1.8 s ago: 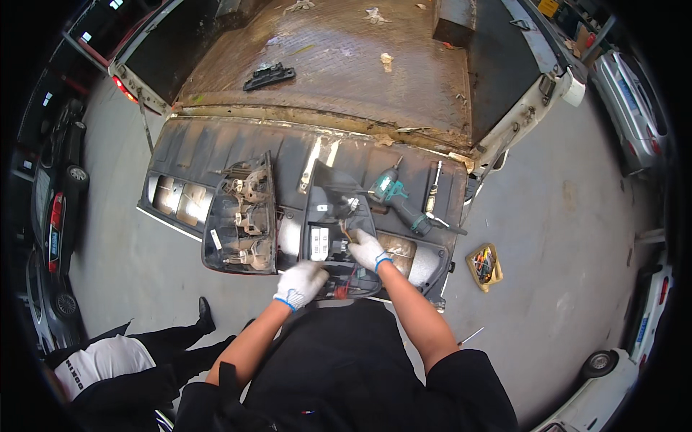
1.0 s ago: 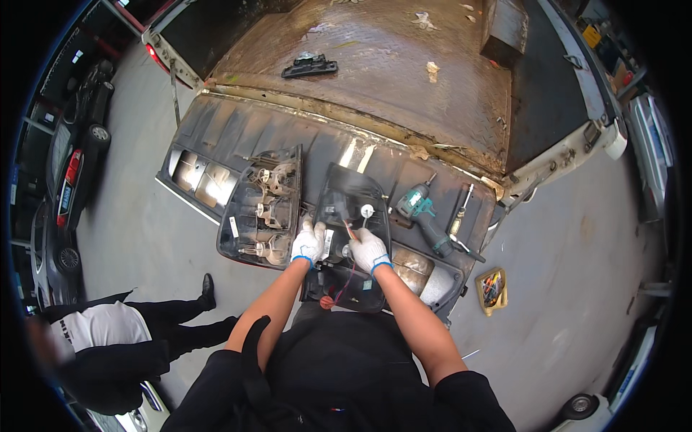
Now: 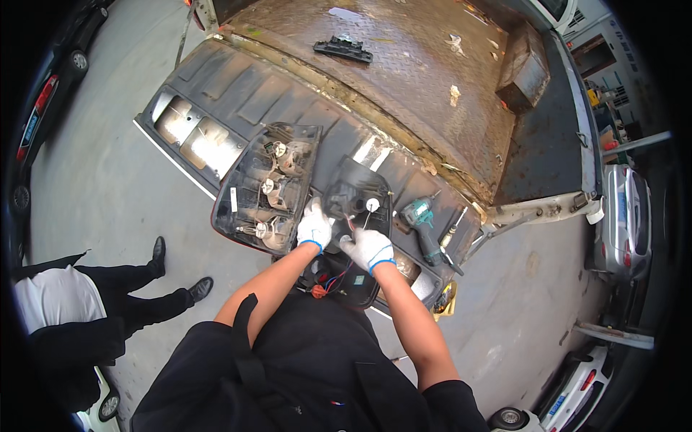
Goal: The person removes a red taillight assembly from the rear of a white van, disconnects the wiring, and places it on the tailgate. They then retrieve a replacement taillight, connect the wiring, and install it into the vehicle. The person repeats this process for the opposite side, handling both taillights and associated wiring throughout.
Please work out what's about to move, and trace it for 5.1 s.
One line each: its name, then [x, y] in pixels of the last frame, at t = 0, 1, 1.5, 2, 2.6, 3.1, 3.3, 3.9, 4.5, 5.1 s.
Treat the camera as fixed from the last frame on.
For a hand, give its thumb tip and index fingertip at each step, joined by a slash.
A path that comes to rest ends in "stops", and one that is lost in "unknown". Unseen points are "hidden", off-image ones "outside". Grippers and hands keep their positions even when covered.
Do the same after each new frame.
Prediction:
dusty red taillight assembly: [267, 189] [267, 189] [275, 191] [213, 186] [252, 183] [250, 181] [243, 179] [237, 181] stops
left hand: [326, 215]/[316, 198] [337, 238]/[332, 218] [241, 199]/[230, 195] [202, 154]/[206, 140] [223, 170]/[222, 167] [217, 173]/[214, 172] [196, 168]/[193, 163] [317, 324]/[311, 319] [414, 314]/[411, 313] [425, 318]/[419, 315]
right hand: [343, 242]/[358, 242] [343, 240]/[355, 242] [344, 243]/[362, 241] [346, 243]/[363, 242] [351, 244]/[368, 248] [409, 255]/[412, 257] [435, 315]/[432, 315] [391, 379]/[385, 381] [436, 303]/[439, 301] [444, 294]/[449, 295]

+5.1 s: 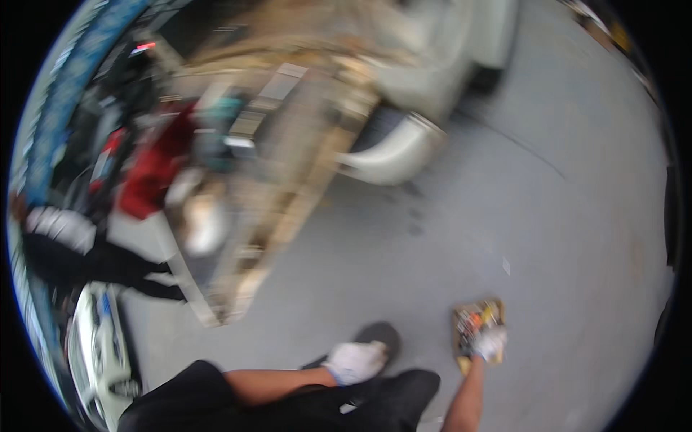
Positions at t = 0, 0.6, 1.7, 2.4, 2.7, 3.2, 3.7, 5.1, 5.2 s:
black taillight assembly with colored wires: [151, 162] [151, 162] [178, 170] [180, 172] [180, 170] [180, 169] [176, 168] [158, 161] [157, 160]
green-handled screwdriver: hidden [192, 347] [160, 149] [157, 139] [142, 132] [152, 132] [144, 133] [143, 146] [144, 144]
left hand: [383, 357]/[377, 350] [175, 304]/[200, 318] [188, 154]/[192, 164] [192, 158]/[197, 163] [190, 158]/[196, 164] [192, 157]/[197, 162] [189, 155]/[194, 161] [172, 152]/[184, 145] [172, 152]/[182, 145]
right hand: [484, 325]/[496, 327] [179, 369]/[208, 345] [150, 151]/[167, 144] [148, 153]/[160, 132] [137, 131]/[148, 123] [146, 135]/[154, 120] [141, 135]/[145, 122] [133, 154]/[140, 137] [133, 151]/[142, 137]

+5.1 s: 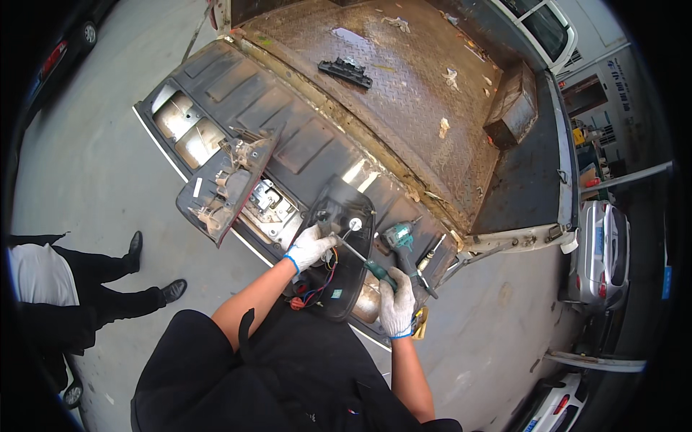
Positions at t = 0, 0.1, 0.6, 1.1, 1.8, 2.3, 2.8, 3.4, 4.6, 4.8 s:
dusty red taillight assembly: [227, 184] [227, 184] [227, 184] [227, 184] [232, 187] [247, 190] [251, 188] [260, 197] stops
green-handled screwdriver: [370, 265] [370, 262] [384, 250] [348, 216] [276, 180] [294, 189] [276, 182] [273, 173] hidden hidden
left hand: [335, 239]/[337, 228] [334, 238]/[336, 228] [332, 235]/[325, 229] [253, 226]/[255, 215] [236, 188]/[234, 178] [256, 198]/[254, 191] [271, 197]/[276, 177] [281, 205]/[286, 193] stops
right hand: [385, 283]/[392, 271] [386, 282]/[393, 270] [401, 268]/[407, 259] [375, 228]/[374, 223] [280, 177]/[294, 174] [306, 189]/[315, 188] [283, 169]/[298, 170] [276, 165]/[288, 166] [262, 165]/[267, 156] [264, 166]/[267, 152]

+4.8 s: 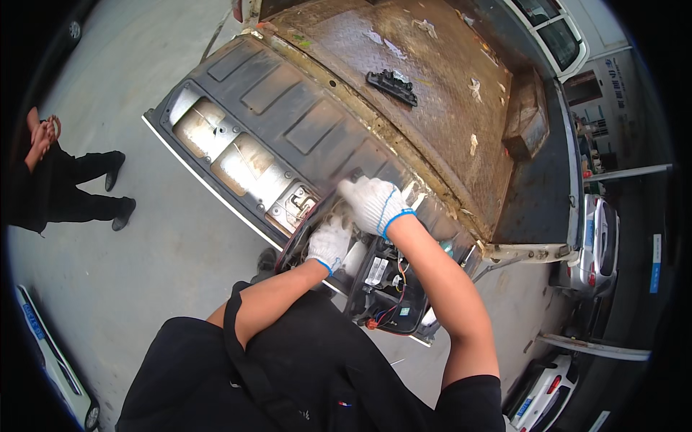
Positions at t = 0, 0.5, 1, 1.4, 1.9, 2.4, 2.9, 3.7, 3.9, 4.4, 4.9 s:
left hand: [341, 233]/[343, 221] [341, 235]/[340, 226] [353, 238]/[359, 228] stops
right hand: [350, 207]/[351, 192] [347, 210]/[342, 197] [363, 201]/[368, 189] [370, 205]/[374, 198] [382, 199]/[391, 194] [381, 204]/[389, 197] [380, 204]/[388, 197] [385, 195]/[396, 193] [387, 196]/[396, 193] [383, 198]/[396, 197] [378, 200]/[390, 196]

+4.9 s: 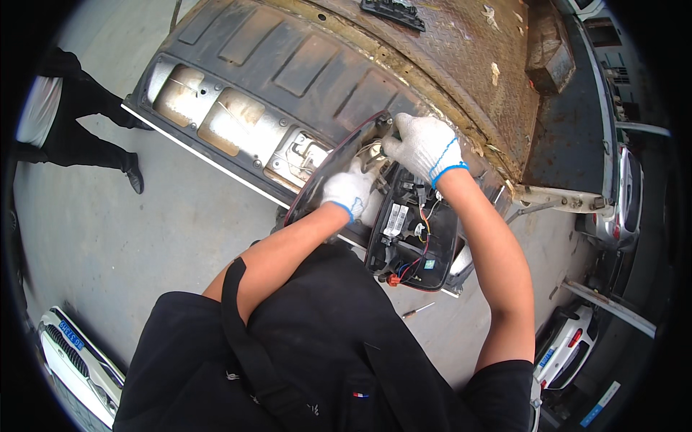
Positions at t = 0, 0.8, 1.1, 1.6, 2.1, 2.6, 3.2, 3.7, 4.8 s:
green-handled screwdriver: [383, 152] hidden hidden [374, 160] hidden hidden hidden hidden [514, 214]
left hand: [364, 185]/[376, 168] [363, 185]/[371, 171] [365, 184]/[371, 170] [366, 184]/[363, 178] [366, 184]/[361, 178] [370, 182]/[374, 172] [380, 181]/[365, 168] [373, 191]/[371, 179] [359, 183]/[374, 164]
right hand: [388, 139]/[403, 133] [376, 149]/[379, 142] [383, 157]/[377, 145] [377, 165]/[375, 153] [371, 161]/[375, 149] [382, 157]/[386, 145] [383, 160]/[384, 140] [378, 164]/[378, 149] [511, 236]/[508, 234]

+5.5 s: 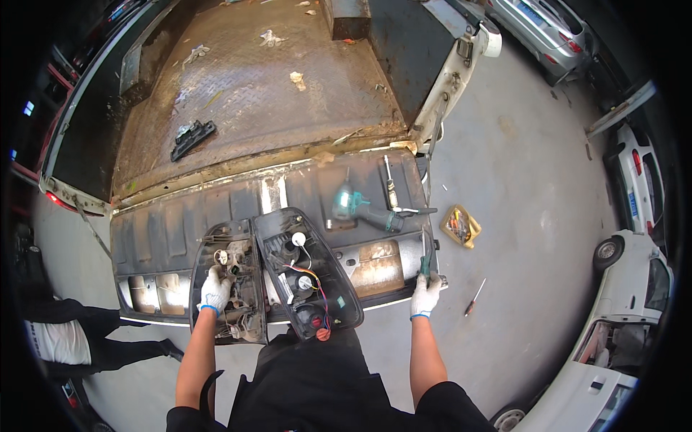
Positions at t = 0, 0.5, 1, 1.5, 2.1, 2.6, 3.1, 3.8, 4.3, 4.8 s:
dusty red taillight assembly: [229, 283] [227, 281] [236, 281] [231, 288] [235, 284] [233, 289] [212, 299] [218, 293] stops
small blue-handled screwdriver: hidden hidden hidden hidden hidden [337, 384] [240, 292] [232, 270] [230, 272] [229, 276]
left hand: [227, 277]/[220, 266] [215, 274]/[217, 266] [211, 270]/[213, 259] [210, 285]/[202, 273] [212, 295]/[203, 285] [208, 300]/[213, 294] [199, 310]/[198, 307] [215, 317]/[206, 299] stops
right hand: [423, 276]/[434, 272] [405, 304]/[420, 302] [312, 392]/[317, 388] [303, 400]/[310, 396] [297, 415]/[305, 410] [322, 388]/[324, 384] [233, 290]/[238, 289] [223, 272]/[231, 268] [224, 271]/[231, 269] [225, 277]/[229, 273]

